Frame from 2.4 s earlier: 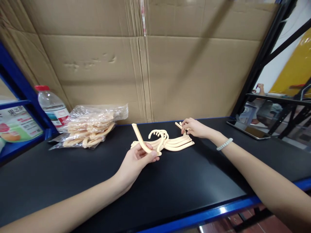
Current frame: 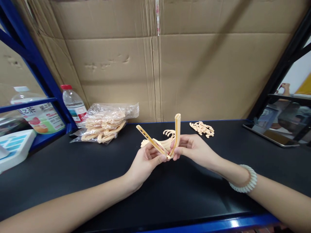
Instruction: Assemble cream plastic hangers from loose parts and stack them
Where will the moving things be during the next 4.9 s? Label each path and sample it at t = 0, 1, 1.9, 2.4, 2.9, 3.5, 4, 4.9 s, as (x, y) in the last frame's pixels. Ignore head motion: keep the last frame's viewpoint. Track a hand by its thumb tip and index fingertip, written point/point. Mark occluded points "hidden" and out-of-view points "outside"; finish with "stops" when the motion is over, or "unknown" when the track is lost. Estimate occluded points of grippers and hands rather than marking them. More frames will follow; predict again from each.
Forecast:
cream hanger body with hook: (158, 148) (159, 146) (168, 154) (169, 154) (164, 142) (166, 135) (167, 133) (166, 138)
cream hanger arm: (177, 137) (186, 138) (189, 153) (185, 155) (177, 142) hidden hidden (180, 136)
stack of cream hangers: (168, 142) (168, 142) (168, 142) (176, 144) (170, 135) (171, 129) (172, 128) (169, 128)
left hand: (170, 156)/(165, 149) (162, 145)/(154, 143) (153, 154)/(151, 153) (172, 174)/(167, 147) (166, 151)/(160, 136) (168, 141)/(163, 128) (166, 135)/(163, 129) (153, 144)/(158, 140)
right hand: (171, 152)/(170, 150) (180, 146)/(182, 141) (202, 153)/(203, 149) (184, 155)/(184, 139) (176, 143)/(176, 131) (176, 136)/(176, 126) (176, 135)/(176, 126) (186, 137)/(182, 137)

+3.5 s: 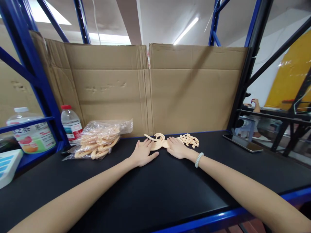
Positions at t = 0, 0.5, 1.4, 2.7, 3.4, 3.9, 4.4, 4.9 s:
notched cream hanger end piece: hidden hidden hidden hidden (189, 133) (183, 130) (188, 137) (186, 139)
left hand: (160, 153)/(156, 141) (159, 148)/(156, 143) (147, 156)/(151, 153) (147, 154)/(150, 151) (147, 152)/(148, 154) (146, 150)/(150, 149) (145, 151)/(147, 150) (145, 151)/(147, 151)
right hand: (167, 148)/(168, 139) (167, 148)/(167, 139) (176, 149)/(172, 149) (190, 142)/(189, 144) (189, 129)/(189, 129) (183, 139)/(183, 137) (181, 143)/(184, 144) (181, 145)/(184, 146)

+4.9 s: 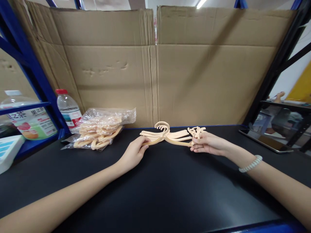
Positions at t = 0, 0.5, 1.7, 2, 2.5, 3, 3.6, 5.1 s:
cream hanger body with hook: (160, 139) (161, 140) (160, 140) (161, 140) (160, 137) (160, 143) (159, 156) (156, 157)
cream hanger arm: (178, 144) (179, 145) (178, 143) (178, 143) (178, 139) (178, 140) (180, 158) (178, 159)
notched cream hanger end piece: (198, 133) (198, 133) (194, 132) (195, 131) (197, 127) (204, 128) (205, 153) (206, 157)
left hand: (148, 145)/(150, 145) (148, 146)/(150, 145) (147, 145)/(150, 145) (147, 145)/(150, 146) (150, 146)/(154, 143) (147, 146)/(147, 149) (145, 158)/(143, 162) (144, 145)/(143, 143)
right hand: (191, 140)/(195, 141) (189, 142)/(196, 143) (190, 140)/(192, 143) (188, 139)/(192, 142) (189, 134)/(192, 135) (203, 129)/(200, 129) (205, 154)/(205, 153) (195, 140)/(193, 140)

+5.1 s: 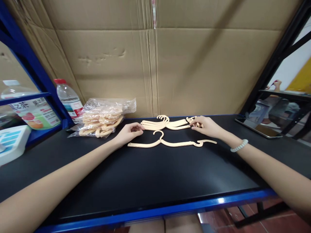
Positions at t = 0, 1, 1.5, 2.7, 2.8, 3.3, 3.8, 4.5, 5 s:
cream plastic hanger: (165, 127) (165, 126) (165, 124) (159, 121) stops
notched cream hanger end piece: hidden hidden hidden hidden hidden (194, 119) (197, 115) (198, 112) (196, 112)
right hand: (192, 127)/(191, 127) (188, 127)/(188, 129) (189, 127)/(188, 129) (196, 120)/(195, 120) (196, 122)/(194, 122) (194, 125)/(192, 127) (203, 110)/(203, 113) (193, 119)/(196, 121) (193, 116)/(193, 123)

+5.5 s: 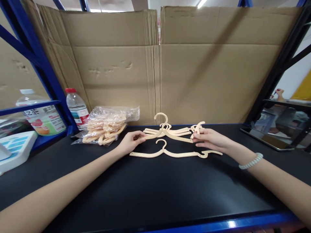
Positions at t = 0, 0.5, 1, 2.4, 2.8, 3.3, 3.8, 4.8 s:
cream plastic hanger: (163, 132) (163, 133) (165, 133) (164, 151) (163, 151) (164, 151) (165, 148) (165, 147)
notched cream hanger end piece: (198, 129) (197, 131) (200, 128) (209, 150) (208, 153) hidden hidden (205, 147)
left hand: (147, 139)/(147, 139) (147, 139)/(147, 138) (147, 140)/(147, 138) (136, 157)/(136, 161) (136, 160)/(138, 161) (144, 158)/(146, 157) (146, 155)/(148, 155) (144, 137)/(146, 136)
right hand: (193, 135)/(194, 137) (191, 138)/(193, 140) (190, 139)/(195, 138) (210, 153)/(208, 152) (208, 157)/(210, 154) (189, 161)/(187, 155) (189, 156)/(190, 152) (199, 134)/(196, 135)

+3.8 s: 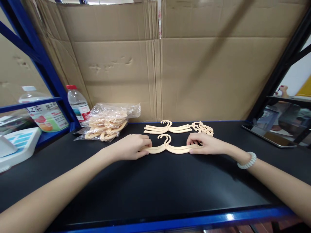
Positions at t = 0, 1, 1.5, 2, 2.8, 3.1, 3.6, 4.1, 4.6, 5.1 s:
cream plastic hanger: (168, 130) (168, 130) (168, 130) (168, 130) (168, 130) (169, 129) (169, 129) (170, 122) (169, 120) (165, 121)
left hand: (147, 151)/(149, 151) (145, 134)/(147, 133) (145, 134)/(147, 131) (145, 134)/(147, 132) (145, 133)/(147, 131) (145, 133)/(147, 130) (145, 134)/(147, 130) (144, 132)/(146, 128) (146, 130)/(142, 123) (148, 132)/(149, 133)
right hand: (189, 152)/(190, 148) (200, 130)/(197, 131) (197, 132)/(192, 131) (195, 135)/(188, 133) (191, 130)/(189, 130) (191, 131)/(188, 131) (191, 131)/(190, 132) (193, 128)/(197, 129) (192, 130)/(197, 131) (199, 126)/(196, 125)

